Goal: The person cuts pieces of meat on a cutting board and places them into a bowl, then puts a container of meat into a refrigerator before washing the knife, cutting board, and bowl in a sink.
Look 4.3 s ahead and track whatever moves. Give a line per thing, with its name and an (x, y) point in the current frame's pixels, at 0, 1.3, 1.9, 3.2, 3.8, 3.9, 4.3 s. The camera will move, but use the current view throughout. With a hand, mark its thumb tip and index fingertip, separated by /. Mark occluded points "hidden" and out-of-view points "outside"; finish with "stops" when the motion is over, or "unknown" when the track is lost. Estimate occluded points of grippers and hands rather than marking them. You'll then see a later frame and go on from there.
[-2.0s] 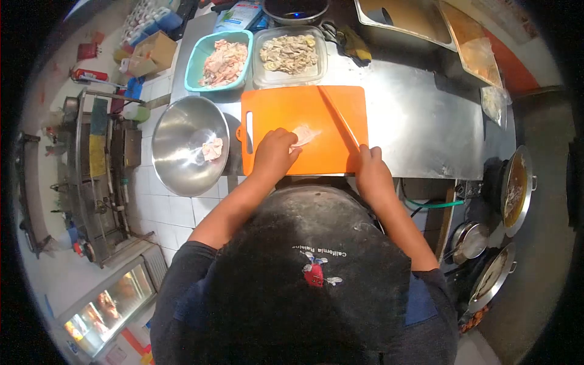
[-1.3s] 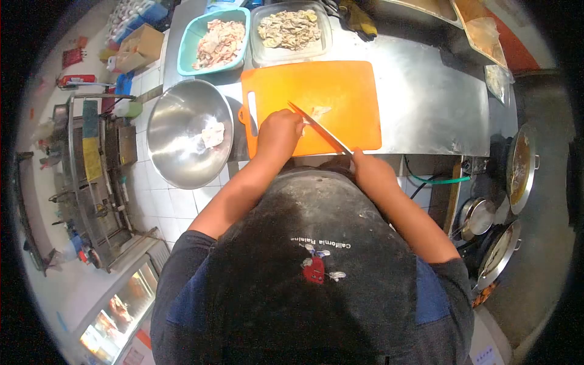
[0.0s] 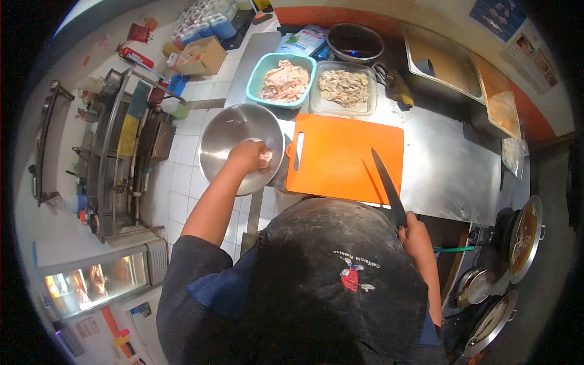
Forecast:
large kitchen knife: (391, 190) (377, 176) (371, 182) (385, 180) (371, 187) (382, 201) (399, 185)
pink raw meat piece: (265, 158) (355, 169) (355, 172) (351, 163) stops
left hand: (264, 160)/(263, 150) (338, 170)/(335, 157) (348, 167)/(346, 164) (335, 168)/(329, 158) (342, 168)/(339, 167) (340, 168)/(336, 168) (338, 175)/(337, 170)
right hand: (401, 228)/(407, 222) (392, 203)/(396, 201) (391, 211)/(392, 208) (398, 210)/(403, 207) (392, 212)/(394, 211) (404, 227)/(405, 224) (411, 214)/(413, 212)

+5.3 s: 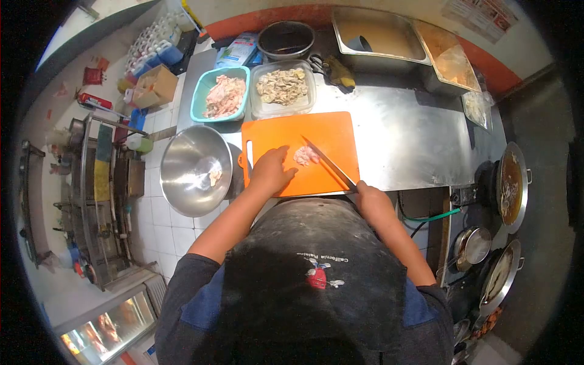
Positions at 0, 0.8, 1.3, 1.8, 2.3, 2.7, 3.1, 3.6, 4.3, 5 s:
large kitchen knife: (337, 171) (355, 165) (317, 164) (315, 165) (321, 173) (322, 170) (335, 171) (369, 165) (327, 174) (378, 188)
pink raw meat piece: (306, 156) (206, 98) hidden hidden hidden hidden hidden hidden hidden hidden
small pale meat piece: (215, 176) (215, 176) (220, 177) (182, 108) (202, 131) (265, 150) (302, 156) (317, 156) (312, 162) (314, 160)
left hand: (295, 171)/(287, 149) (212, 99)/(206, 84) (216, 180)/(215, 170) (177, 114)/(178, 102) (199, 136)/(201, 124) (262, 159)/(262, 150) (306, 163)/(303, 158) (314, 158)/(306, 150) (311, 176)/(307, 174) (312, 171)/(308, 164)
right hand: (360, 194)/(362, 192) (371, 197)/(379, 196) (333, 193)/(341, 192) (327, 197)/(334, 196) (329, 207)/(336, 204) (332, 203)/(340, 200) (346, 200)/(352, 197) (381, 192)/(387, 189) (350, 185)/(351, 183) (401, 210)/(404, 204)

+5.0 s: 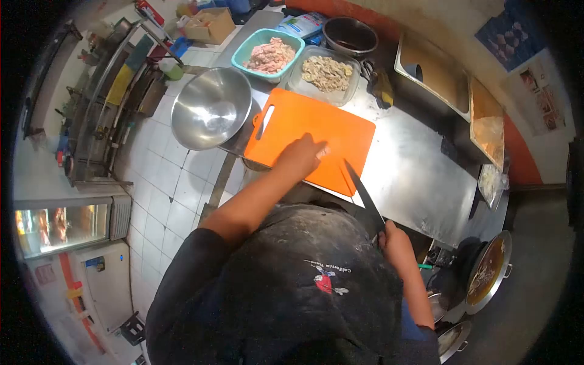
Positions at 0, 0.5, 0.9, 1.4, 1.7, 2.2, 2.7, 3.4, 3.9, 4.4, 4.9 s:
large kitchen knife: (370, 204) (367, 181) (340, 138) hidden hidden hidden (282, 85) stops
steel mixing bowl: (212, 109) (212, 109) (213, 107) (227, 117) (222, 112) (218, 109) (214, 109) stops
teal plastic tub: (268, 55) (268, 55) (268, 55) (269, 55) (254, 50) (250, 54) stops
clear plastic container: (326, 76) (326, 76) (326, 76) (326, 76) (326, 76) (321, 69) (338, 80) (285, 30) (260, 34) (253, 32) (242, 29)
small pale meat piece: (323, 151) (259, 17) hidden hidden hidden hidden hidden hidden hidden hidden hidden
left hand: (317, 159)/(317, 151) (263, 29)/(261, 24) (203, 64)/(204, 52) (175, 122)/(174, 111) (178, 123)/(181, 110) (174, 119)/(178, 103) (171, 112)/(179, 97) (166, 109)/(175, 97) (167, 111)/(175, 99) (168, 112)/(176, 100) (171, 114)/(180, 102)
right hand: (381, 235)/(387, 231) (373, 213)/(378, 213) (351, 174)/(357, 173) (284, 69)/(292, 73) (279, 54)/(284, 59) (324, 66)/(337, 72) (360, 88)/(358, 90) (299, 28)/(305, 26) (280, 24)/(283, 21) (276, 19)/(275, 9) (265, 13)/(262, 6)

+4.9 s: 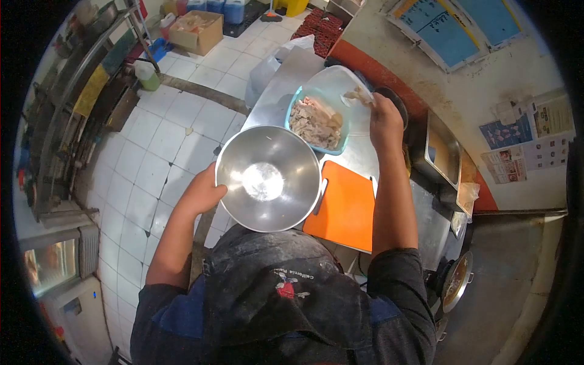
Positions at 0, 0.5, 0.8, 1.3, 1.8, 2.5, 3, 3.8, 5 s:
teal plastic tub: (317, 121) (317, 121) (317, 121) (317, 121) (317, 121) (322, 117) (392, 112) (263, 307) outside
clear plastic container: (334, 102) (342, 100) (338, 97) (348, 86) (350, 92) (321, 119) (391, 109) (262, 307) outside
left hand: (222, 186)/(227, 166) (251, 150)/(243, 106) (315, 80)/(310, 63) (314, 84)/(310, 78) (307, 83)/(319, 69) (299, 114)/(299, 100) (363, 107)/(351, 77) (260, 344)/(236, 316) outside
right hand: (376, 106)/(375, 95) (378, 109)/(381, 100) (371, 102)/(375, 89) (341, 107)/(338, 92) (362, 120)/(361, 115) (341, 136)/(349, 133) (394, 154)/(404, 136) (297, 306)/(291, 272) (185, 301)/(185, 291)

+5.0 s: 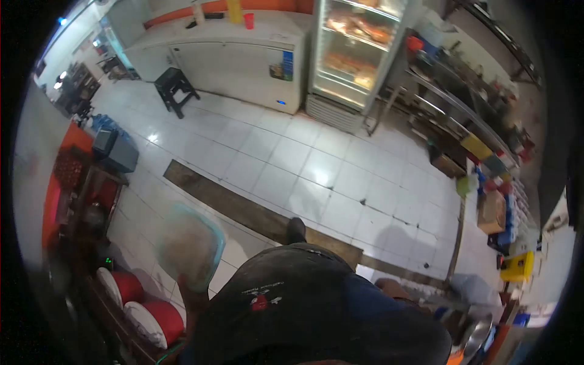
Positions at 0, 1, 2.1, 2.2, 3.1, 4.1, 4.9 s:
teal plastic tub: (190, 245) (218, 66) (268, 8) (275, 7) outside outside outside
clear plastic container: (187, 244) (219, 60) (266, 0) outside outside outside outside
glass refrigerator door: (356, 46) (356, 46) outside (390, 7) outside stops
left hand: (191, 274)/(189, 262) (206, 71)/(207, 78) (249, 6)/(258, 8) (257, 5)/(266, 7) outside outside outside
right hand: (373, 285)/(377, 282) (309, 106)/(315, 104) (307, 25)/(318, 22) (314, 39)/(329, 36) outside outside outside

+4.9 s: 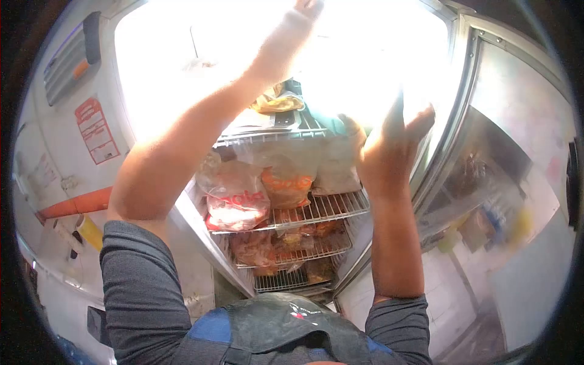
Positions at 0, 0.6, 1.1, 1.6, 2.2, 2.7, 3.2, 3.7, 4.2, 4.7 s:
teal plastic tub: (351, 108) (346, 91) (346, 91) (346, 91) (346, 91) (346, 91) hidden hidden hidden hidden
glass refrigerator door: (497, 196) (497, 196) (497, 196) (471, 275) (311, 234) (326, 267) (326, 267) hidden hidden hidden
stacked wrapped metal trays: (363, 45) (371, 49) (339, 48) hidden hidden hidden hidden hidden hidden hidden
left hand: (313, 21)/(308, 3) (327, 57)/(342, 37) (285, 296)/(309, 270) outside/(250, 343) (234, 327)/(226, 305) outside outside/(440, 360) unknown
right hand: (342, 115)/(391, 81) (322, 171)/(354, 134) (365, 345)/(366, 343) outside outside unknown

